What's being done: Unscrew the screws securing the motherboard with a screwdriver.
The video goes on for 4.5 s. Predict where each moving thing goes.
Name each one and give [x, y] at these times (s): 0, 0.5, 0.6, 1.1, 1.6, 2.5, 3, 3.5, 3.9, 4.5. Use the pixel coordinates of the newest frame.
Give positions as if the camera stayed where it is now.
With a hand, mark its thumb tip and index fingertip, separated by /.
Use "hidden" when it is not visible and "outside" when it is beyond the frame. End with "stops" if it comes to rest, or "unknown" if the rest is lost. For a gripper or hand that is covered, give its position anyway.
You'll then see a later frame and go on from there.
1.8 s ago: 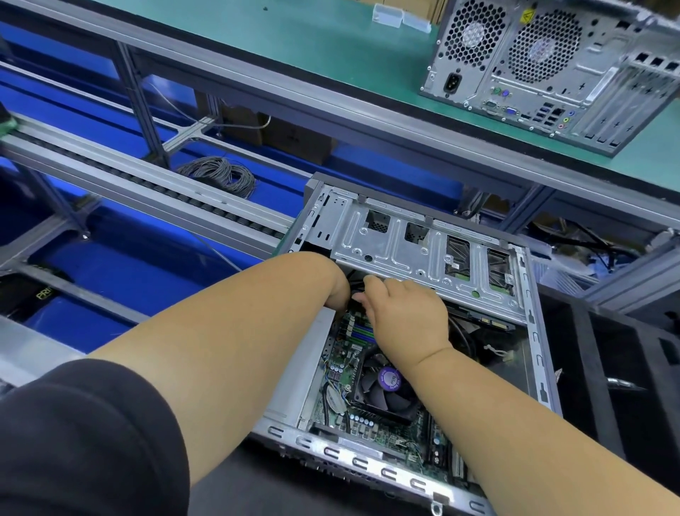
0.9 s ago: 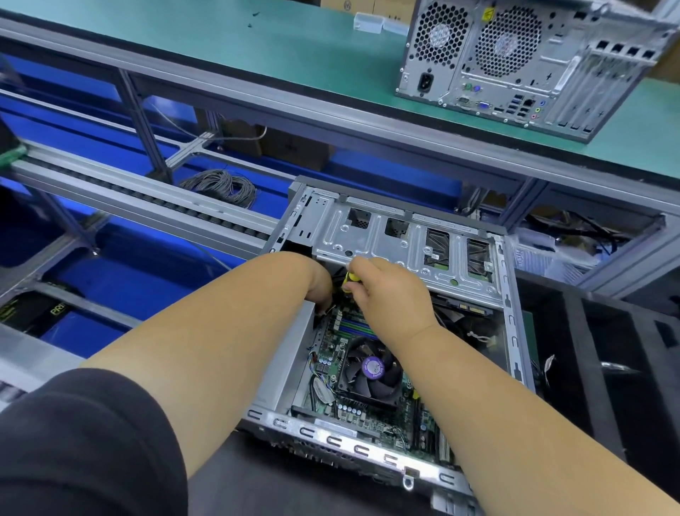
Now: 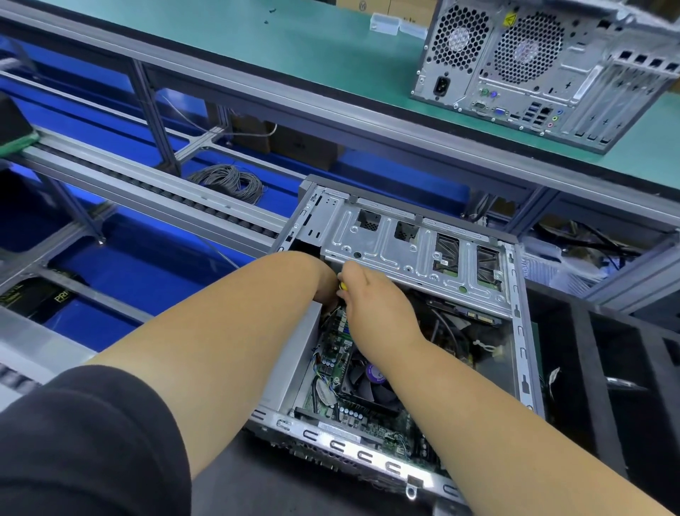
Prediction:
yellow and black screwdriver: [343, 286] [361, 286] [365, 287] [560, 348] [642, 494] outside stops
left hand: [323, 303]/[315, 301] [325, 308]/[326, 301] [333, 311]/[345, 298] [522, 323]/[507, 356] [678, 428]/[658, 437] [553, 428]/[579, 452] outside outside outside outside
right hand: [347, 293]/[349, 288] [355, 283]/[358, 276] [373, 272]/[371, 254] [625, 374]/[615, 384] [663, 509]/outside [617, 390]/[623, 404] outside outside outside outside

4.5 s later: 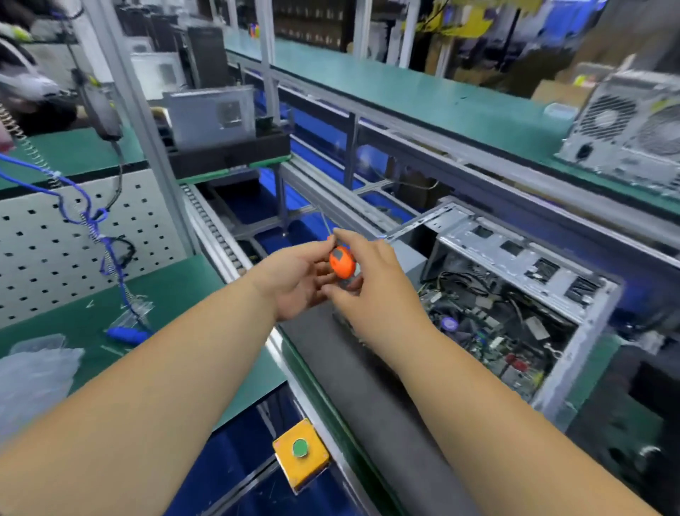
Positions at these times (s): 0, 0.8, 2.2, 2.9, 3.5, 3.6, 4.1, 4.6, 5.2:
long orange and black screwdriver: [338, 250] [546, 195] [499, 188] [487, 190] stops
left hand: [340, 239]/[346, 255] [431, 245]/[437, 239] [428, 286]/[419, 286] [426, 288]/[416, 290] [432, 288]/[424, 288] [432, 288]/[426, 287] [430, 288]/[427, 291] stops
right hand: [324, 286]/[333, 228] [576, 148]/[597, 151] [505, 145]/[522, 147] [489, 159]/[504, 147] [492, 161]/[505, 145] [491, 161]/[510, 147] [493, 163]/[512, 148] [491, 163]/[506, 149] [491, 160]/[505, 145]

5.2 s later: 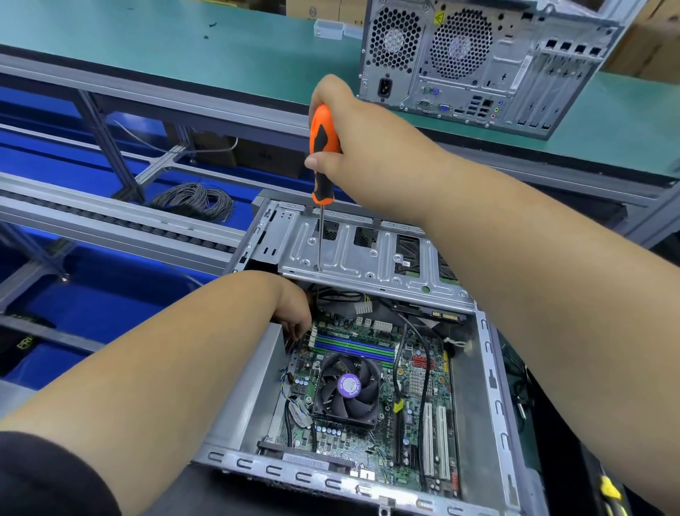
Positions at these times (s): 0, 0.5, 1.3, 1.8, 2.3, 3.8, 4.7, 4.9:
left hand: [302, 331]/[302, 325] [301, 333]/[297, 330] [311, 325]/[295, 337] [294, 317]/[299, 321] [304, 329]/[295, 336] [302, 336]/[294, 335] stops
right hand: [306, 157]/[317, 125] [313, 165]/[320, 131] [313, 162]/[318, 127] [316, 164]/[319, 129] [304, 161]/[309, 127] [318, 146]/[319, 137] [299, 134]/[325, 132] [319, 137]/[321, 130]

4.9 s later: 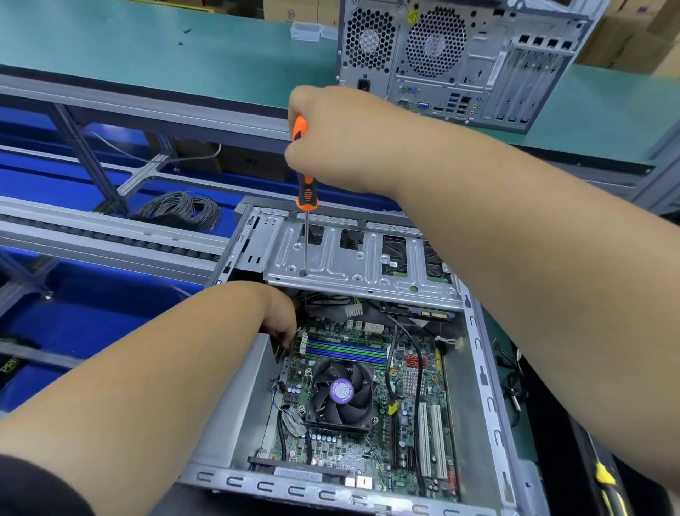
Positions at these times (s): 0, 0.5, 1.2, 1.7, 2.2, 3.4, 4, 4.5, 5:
right hand: [294, 142]/[297, 135] [279, 141]/[302, 140] [278, 140]/[294, 128] [287, 142]/[294, 131] [288, 160]/[278, 133] [286, 147]/[290, 123] [259, 143]/[283, 136] [266, 147]/[282, 120] [283, 156]/[290, 118]

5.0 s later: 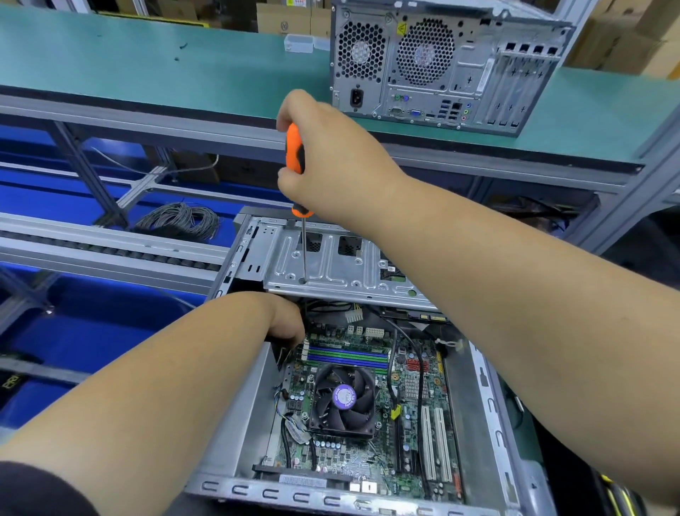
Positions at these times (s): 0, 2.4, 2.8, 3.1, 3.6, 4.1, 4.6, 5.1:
long orange and black screwdriver: [303, 214] hidden hidden [337, 61] hidden hidden hidden hidden

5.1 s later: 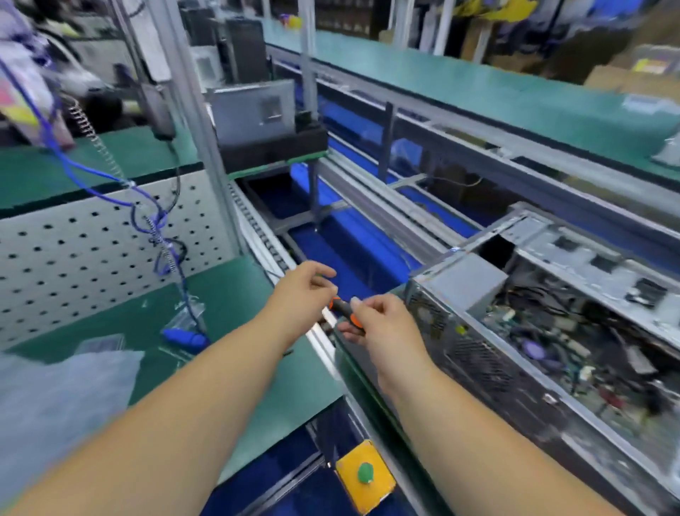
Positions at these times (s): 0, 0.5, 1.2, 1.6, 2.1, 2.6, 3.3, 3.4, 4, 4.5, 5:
yellow and black screwdriver: outside outside outside outside outside outside outside outside outside [587, 289] [527, 306]
long orange and black screwdriver: [333, 303] [263, 347] [262, 320] [294, 312] hidden hidden hidden hidden hidden hidden hidden
left hand: [331, 290]/[336, 277] [263, 340]/[272, 331] [294, 340]/[299, 334] [472, 259]/[484, 259] [516, 260]/[529, 263] [517, 266]/[526, 275] [609, 339]/[617, 348] [610, 343]/[618, 353] [606, 326]/[612, 333] [524, 274]/[535, 284] [512, 274]/[525, 282]
right hand: [353, 301]/[357, 305] [290, 342]/[294, 345] [390, 329]/[386, 330] [560, 291]/[548, 291] [533, 297]/[526, 293] [516, 311]/[511, 311] outside outside outside [585, 286]/[603, 286] [521, 305]/[529, 296]

